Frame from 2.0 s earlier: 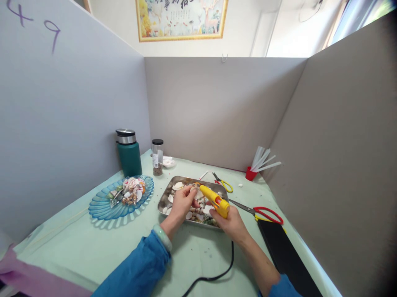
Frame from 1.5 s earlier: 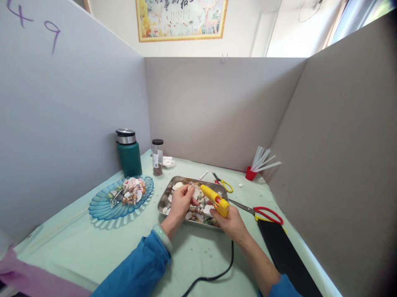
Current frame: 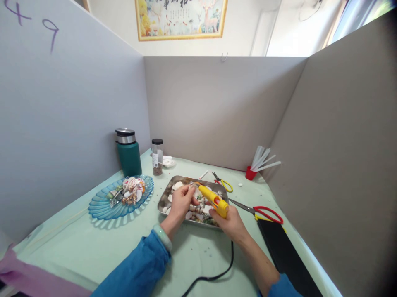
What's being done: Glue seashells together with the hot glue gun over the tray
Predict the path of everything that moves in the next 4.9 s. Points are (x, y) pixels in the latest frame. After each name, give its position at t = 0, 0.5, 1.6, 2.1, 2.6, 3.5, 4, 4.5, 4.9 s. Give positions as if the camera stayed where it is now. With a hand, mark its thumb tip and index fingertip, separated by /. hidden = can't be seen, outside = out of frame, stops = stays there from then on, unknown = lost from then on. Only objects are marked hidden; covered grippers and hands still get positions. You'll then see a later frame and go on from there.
yellow hot glue gun: (215, 200) (214, 200) (216, 198) (210, 208) stops
flat white seashell: (197, 192) (196, 193) (196, 191) (203, 196) (208, 201) stops
left hand: (196, 187)/(196, 195) (198, 187)/(197, 196) (196, 187)/(194, 193) (204, 193)/(203, 197) (210, 198)/(209, 200) (206, 193)/(206, 202) (206, 192)/(206, 202) (206, 192)/(206, 202) (209, 195)/(210, 196)
right hand: (210, 210)/(208, 207) (210, 210)/(207, 207) (217, 205)/(219, 197) (216, 202)/(217, 201) (215, 201)/(215, 207) (215, 203)/(215, 210) (214, 203)/(215, 210) (214, 203)/(215, 211) (216, 202)/(217, 208)

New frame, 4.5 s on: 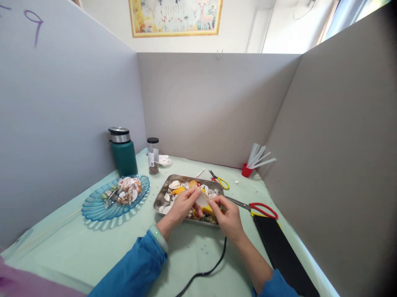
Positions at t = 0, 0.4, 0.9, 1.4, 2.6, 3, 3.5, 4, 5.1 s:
yellow hot glue gun: (207, 209) (207, 209) (207, 209) (207, 209) (207, 209) (207, 209) (207, 209) (203, 204) (223, 183)
flat white seashell: (203, 200) (205, 199) (205, 199) (205, 202) (203, 199) (203, 200) (203, 200) (199, 195) (196, 192)
left hand: (202, 190)/(202, 200) (205, 193)/(206, 194) (206, 195)/(206, 194) (207, 197)/(203, 204) (208, 201)/(209, 197) (207, 202)/(208, 199) (207, 203)/(209, 200) (200, 191)/(201, 195) (196, 186)/(194, 193)
right hand: (210, 201)/(211, 209) (213, 199)/(213, 206) (212, 201)/(211, 207) (212, 202)/(212, 209) (212, 202)/(211, 204) (212, 203)/(210, 205) (212, 203)/(210, 208) (206, 206)/(210, 207) (229, 187)/(224, 188)

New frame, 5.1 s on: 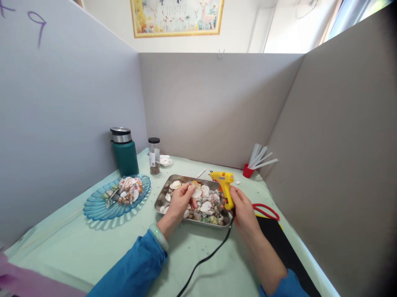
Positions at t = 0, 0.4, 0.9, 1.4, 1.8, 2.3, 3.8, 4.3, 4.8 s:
yellow hot glue gun: (224, 183) (227, 191) (225, 191) (225, 191) (224, 191) (213, 198) stops
flat white seashell: (197, 192) (200, 195) (205, 203) (205, 203) (198, 194) (196, 192) stops
left hand: (197, 186)/(195, 193) (201, 189)/(198, 197) (207, 196)/(202, 206) (206, 197)/(201, 207) (200, 188)/(198, 196) (198, 186)/(198, 192) (193, 184)/(194, 191) stops
right hand: (230, 187)/(226, 188) (215, 196)/(217, 191) (211, 199)/(216, 193) (212, 199)/(216, 193) (214, 198)/(213, 196) (207, 208)/(205, 205) stops

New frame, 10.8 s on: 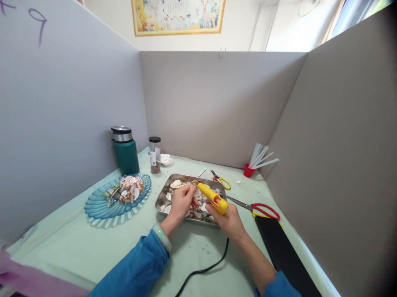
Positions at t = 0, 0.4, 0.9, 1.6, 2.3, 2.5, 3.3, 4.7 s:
yellow hot glue gun: (213, 197) (219, 194) (208, 202) (211, 206) stops
flat white seashell: (197, 191) (194, 190) (197, 190) (207, 198) stops
left hand: (197, 187)/(198, 195) (194, 184)/(194, 192) (196, 184)/(196, 193) (207, 196)/(208, 204) (203, 189)/(205, 199) (203, 190)/(206, 199) (203, 190)/(206, 200) (208, 197)/(206, 205)
right hand: (207, 206)/(207, 206) (214, 200)/(216, 203) (211, 209)/(213, 199) (215, 199)/(213, 203) stops

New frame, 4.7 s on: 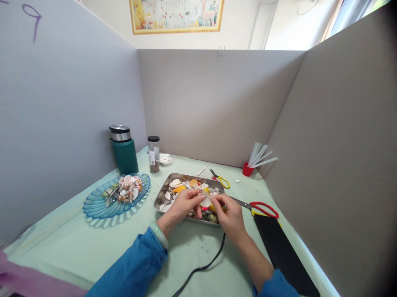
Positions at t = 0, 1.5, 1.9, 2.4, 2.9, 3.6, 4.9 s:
left hand: (207, 196)/(205, 204) (202, 193)/(210, 194) (202, 193)/(210, 195) (202, 191)/(207, 197) stops

